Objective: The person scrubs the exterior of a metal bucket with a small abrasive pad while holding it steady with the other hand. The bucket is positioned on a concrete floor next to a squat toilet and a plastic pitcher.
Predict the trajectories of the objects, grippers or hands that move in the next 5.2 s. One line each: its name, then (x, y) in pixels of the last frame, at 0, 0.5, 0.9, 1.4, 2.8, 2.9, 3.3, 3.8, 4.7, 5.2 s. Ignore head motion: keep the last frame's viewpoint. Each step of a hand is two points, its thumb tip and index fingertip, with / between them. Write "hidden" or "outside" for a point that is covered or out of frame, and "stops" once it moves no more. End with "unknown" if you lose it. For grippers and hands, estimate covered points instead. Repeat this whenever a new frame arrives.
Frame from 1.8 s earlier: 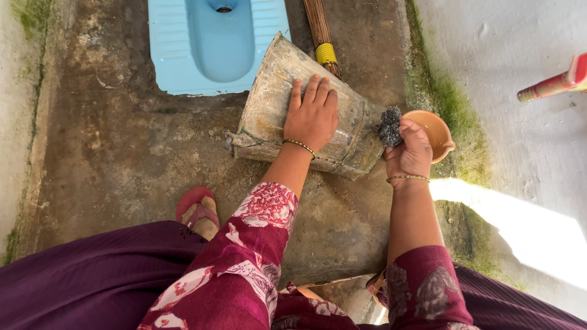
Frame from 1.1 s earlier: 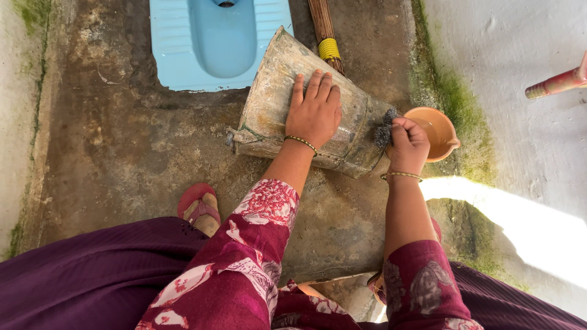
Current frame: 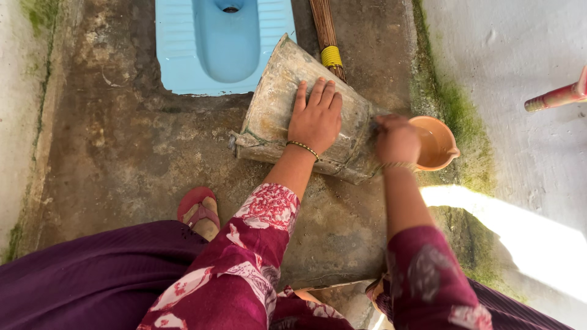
weathered metal bucket: (312, 116) (311, 117) (310, 116) (310, 113) (312, 110) (312, 112) (319, 114) (325, 111) (322, 109) (322, 105)
steel wool scrub pad: (377, 126) (373, 127) (336, 124) (325, 114) (331, 103) (352, 105) (277, 122) (284, 95) (290, 83) (288, 76)
left hand: (337, 113)/(335, 95) (337, 115)/(335, 94) (333, 110)/(337, 98) (280, 76)/(262, 68) (234, 61)/(280, 54) (229, 60)/(280, 53) (220, 63)/(278, 58) (237, 32)/(294, 33) (259, 61)/(274, 45) (262, 59)/(266, 37)
right hand: (388, 128)/(376, 123) (376, 128)/(367, 119) (339, 136)/(337, 121) (326, 125)/(322, 110) (335, 115)/(326, 95) (351, 112)/(347, 93) (282, 137)/(273, 124) (281, 104)/(278, 101) (286, 90)/(285, 88) (285, 84)/(284, 81)

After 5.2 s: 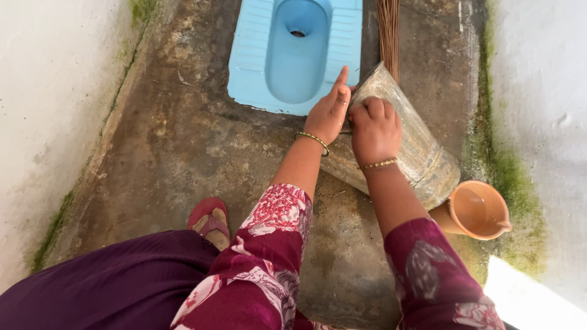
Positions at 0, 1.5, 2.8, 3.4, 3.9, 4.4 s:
weathered metal bucket: (390, 143) (379, 159) (385, 164) (385, 164) (386, 162) (380, 159)
steel wool scrub pad: (360, 108) (412, 146) (352, 125) (352, 124) (361, 123) (403, 142)
left hand: (343, 89)/(345, 66) (328, 139)/(325, 132) (338, 110)/(348, 80) stops
right hand: (356, 115)/(355, 112) (414, 149)/(412, 138) (344, 143)/(346, 121) (348, 139)/(348, 119) (356, 136)/(358, 119) (404, 147)/(406, 134)

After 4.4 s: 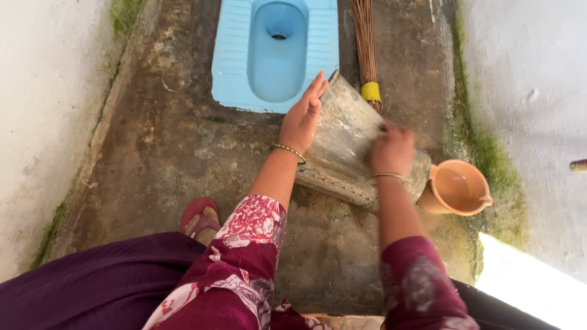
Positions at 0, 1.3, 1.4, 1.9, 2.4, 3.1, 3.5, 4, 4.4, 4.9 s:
weathered metal bucket: (358, 148) (359, 148) (356, 147) (358, 145) (354, 150) (356, 152) (359, 147) (349, 162) stops
steel wool scrub pad: (383, 131) (356, 140) (330, 135) (361, 135) (342, 94) (334, 90) (338, 91) (318, 132) (333, 120) (335, 102)
left hand: (313, 101)/(320, 70) (317, 99)/(323, 79) (324, 98)/(321, 79) (313, 85)/(310, 76) (305, 100)/(306, 122) (300, 98)/(318, 107) (295, 102)/(315, 108) (310, 87)/(317, 95) (293, 94)/(317, 104) (292, 92)/(317, 103)
right hand: (385, 136)/(386, 123) (353, 147)/(356, 131) (326, 150)/(328, 132) (359, 141)/(363, 125) (344, 96)/(342, 84) (331, 94)/(330, 76) (336, 100)/(332, 81) (314, 147)/(311, 130) (322, 115)/(323, 108) (324, 98)/(330, 91)

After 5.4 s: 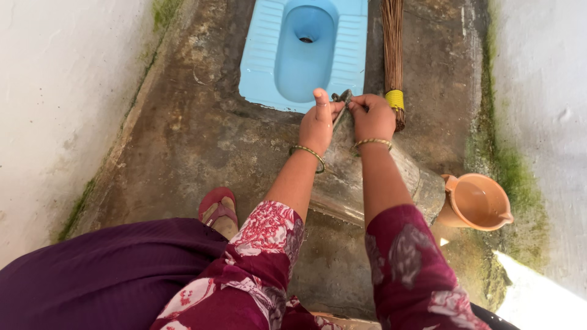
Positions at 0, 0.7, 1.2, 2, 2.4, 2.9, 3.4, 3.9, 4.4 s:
steel wool scrub pad: (361, 107) (363, 106) (359, 105) (359, 114) (365, 110) (362, 125) (361, 148) (382, 146) (359, 124)
left hand: (315, 91)/(342, 105) (322, 90)/(344, 105) (322, 92)/(341, 107) (328, 92)/(343, 106) (329, 95)/(344, 107) (354, 106)/(342, 126) (348, 101)/(337, 127) (364, 109)/(354, 117) (344, 96)/(352, 96)
right hand: (351, 103)/(354, 100) (352, 101)/(356, 100) (350, 103)/(352, 103) (351, 112)/(352, 109) (355, 104)/(358, 103) (360, 124)/(360, 118) (363, 152)/(362, 146) (383, 153)/(383, 145) (359, 132)/(358, 123)

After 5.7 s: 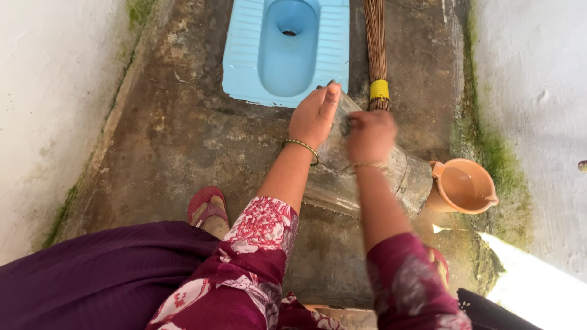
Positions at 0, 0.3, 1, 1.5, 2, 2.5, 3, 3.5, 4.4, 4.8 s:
steel wool scrub pad: (353, 123) (376, 132) (395, 145) (400, 151) (382, 147) (351, 139) (330, 135) (340, 131) (387, 150) (344, 148)
left hand: (333, 87)/(339, 89) (336, 87)/(331, 109) (341, 88)/(334, 107) (333, 89)/(344, 89) (336, 88)/(343, 92) (303, 80)/(334, 73) (293, 79)/(331, 73) (304, 83)/(334, 76) (339, 93)/(335, 85) (355, 112)/(345, 97)
right hand: (355, 120)/(351, 117) (376, 136)/(373, 130) (397, 153)/(398, 139) (402, 154)/(400, 145) (384, 155)/(378, 144) (354, 152)/(345, 136) (329, 155)/(323, 132) (338, 148)/(334, 126) (392, 154)/(387, 142) (341, 165)/(337, 143)

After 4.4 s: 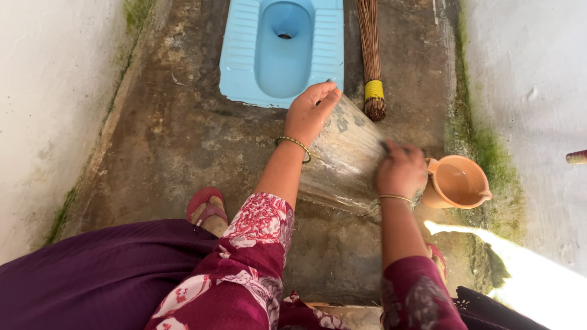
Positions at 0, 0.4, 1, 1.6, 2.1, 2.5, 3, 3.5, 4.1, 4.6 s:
weathered metal bucket: (357, 158) (359, 154) (358, 154) (358, 152) (360, 152) (360, 154) (361, 154) (357, 145) (359, 139) (363, 133)
steel wool scrub pad: (385, 148) (343, 146) (377, 153) (378, 145) (351, 142) (373, 138) (383, 135) (399, 141) (399, 139) (373, 124)
left hand: (338, 91)/(334, 84) (354, 110)/(344, 96) (355, 115)/(343, 102) (358, 116)/(345, 101) (361, 116)/(344, 101) (349, 89)/(344, 84) (335, 81)/(338, 77) (328, 90)/(326, 81) (329, 91)/(337, 70) (307, 87)/(333, 75)
right hand: (391, 152)/(385, 140) (341, 163)/(337, 141) (375, 165)/(371, 150) (376, 152)/(373, 143) (348, 153)/(346, 139) (373, 148)/(370, 135) (386, 146)/(382, 131) (395, 146)/(394, 132) (397, 147)/(397, 130) (367, 136)/(365, 116)

